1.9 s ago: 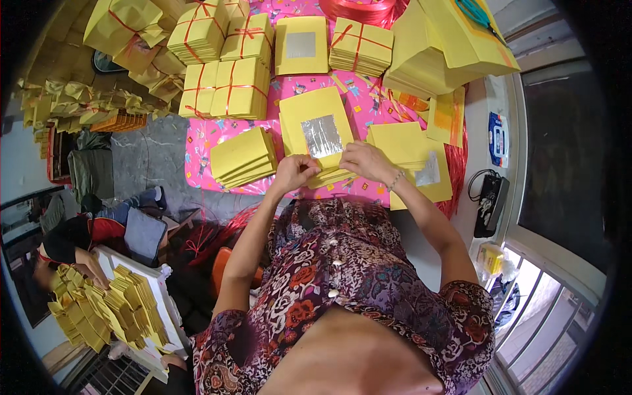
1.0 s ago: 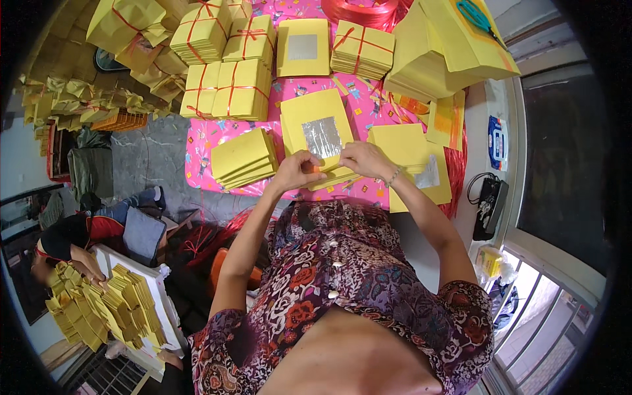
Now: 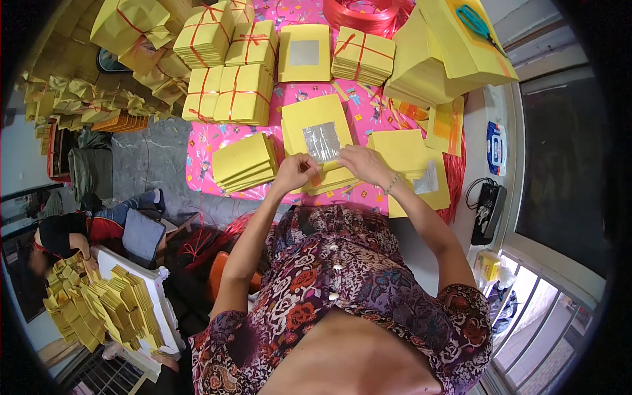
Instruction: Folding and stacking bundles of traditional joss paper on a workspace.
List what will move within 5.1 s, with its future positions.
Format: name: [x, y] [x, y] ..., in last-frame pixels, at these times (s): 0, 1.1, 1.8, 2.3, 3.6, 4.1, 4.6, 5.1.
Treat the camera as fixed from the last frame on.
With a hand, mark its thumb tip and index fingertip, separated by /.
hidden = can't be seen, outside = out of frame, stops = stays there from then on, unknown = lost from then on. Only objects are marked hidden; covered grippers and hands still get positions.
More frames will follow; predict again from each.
yellow joss paper bundle with silver foil: [317, 133] [314, 118] [315, 119] [314, 120] [316, 118] [318, 115] [335, 110] [400, 149]
left hand: [319, 171]/[315, 168] [332, 155]/[327, 125] [333, 157]/[328, 127] unknown
right hand: [341, 162]/[346, 160] [316, 102]/[311, 99] [315, 106]/[308, 101] [315, 107]/[309, 102] [329, 141]/[334, 132] [330, 138]/[328, 132] [360, 120]/[366, 102] [420, 153]/[425, 140]

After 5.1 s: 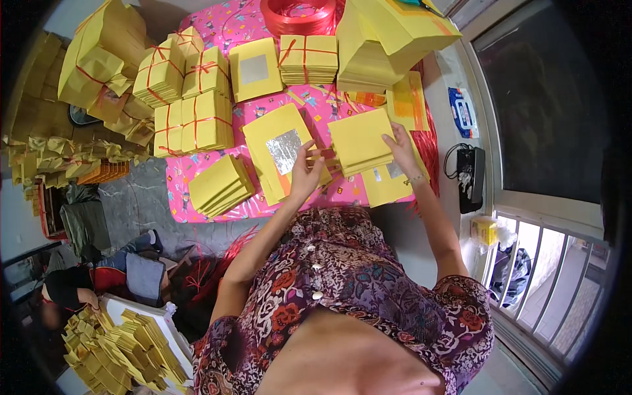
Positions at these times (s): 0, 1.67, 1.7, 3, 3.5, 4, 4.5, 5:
yellow joss paper bundle with silver foil: [280, 148] [278, 146] [278, 147] [274, 148] [269, 142] [266, 127] stops
left hand: [322, 160]/[312, 141] [296, 193]/[293, 180] [296, 193]/[293, 180] [295, 184]/[292, 184] [292, 177]/[288, 171] [303, 167]/[295, 137] stops
right hand: [382, 135]/[386, 122] [333, 169]/[332, 156] [329, 174]/[326, 160] [317, 169]/[322, 167] [313, 158]/[320, 156] [287, 109]/[292, 107] [276, 120]/[271, 115] [276, 122]/[268, 119]

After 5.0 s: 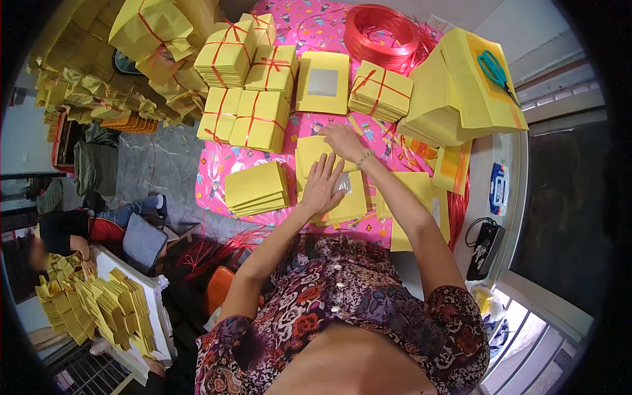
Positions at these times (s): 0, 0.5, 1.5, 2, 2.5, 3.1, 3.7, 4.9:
yellow joss paper bundle with silver foil: [325, 152] [326, 152] [329, 152] [330, 151] [333, 145] [398, 174] [403, 194] [408, 190]
yellow joss paper bundle with silver foil: [347, 194] [347, 194] [347, 194] [347, 194] [347, 194] [347, 194] [347, 194] [336, 183]
left hand: [343, 193]/[341, 161] [345, 195]/[340, 162] [335, 196]/[323, 161] [312, 160]/[302, 146] [313, 156]/[290, 144] [376, 186]/[374, 173] [386, 205]/[380, 190] [321, 219]/[323, 201]
right hand: [327, 141]/[319, 135] [341, 155]/[344, 153] [339, 173]/[344, 163] [340, 170]/[340, 163] [341, 164]/[341, 157] [414, 180]/[421, 167] [419, 200]/[427, 188] [350, 214]/[347, 203]

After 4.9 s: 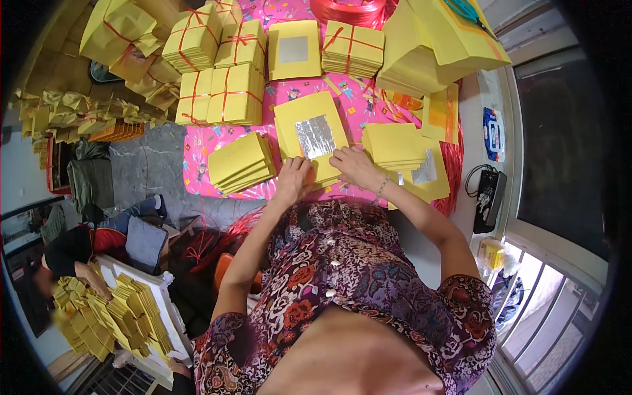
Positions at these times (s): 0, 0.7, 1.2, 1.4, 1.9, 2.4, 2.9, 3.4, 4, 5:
yellow joss paper bundle with silver foil: [310, 133] [305, 134] [307, 134] [307, 133] [306, 133] [298, 123] [294, 108] [297, 108] [294, 107] [304, 107]
left hand: [312, 185]/[310, 165] [310, 176]/[307, 174] [310, 174]/[308, 173] [310, 174]/[308, 174] [311, 175]/[310, 174] [308, 163]/[296, 144] [329, 153]/[323, 120] unknown
right hand: [341, 176]/[335, 165] [340, 168]/[342, 165] [338, 166]/[344, 164] [338, 167]/[344, 164] [338, 167]/[344, 164] [333, 144]/[338, 140] [313, 96]/[316, 93] [306, 102]/[301, 99] [309, 101]/[302, 95] [321, 135]/[331, 128]

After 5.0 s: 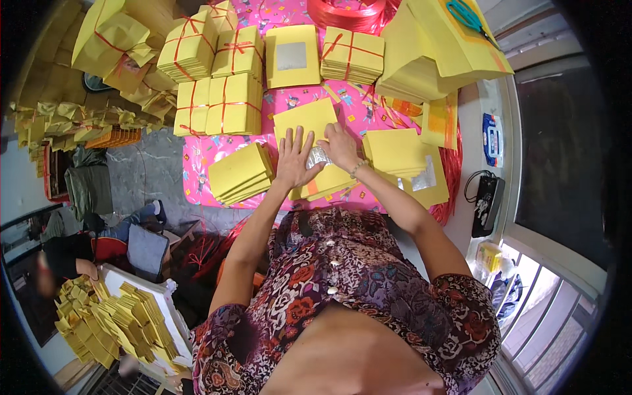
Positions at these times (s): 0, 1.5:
yellow joss paper bundle with silver foil: [305, 123] [392, 144]
left hand: [323, 165]/[311, 133] [374, 178]/[396, 157]
right hand: [320, 142]/[329, 135] [409, 157]/[418, 145]

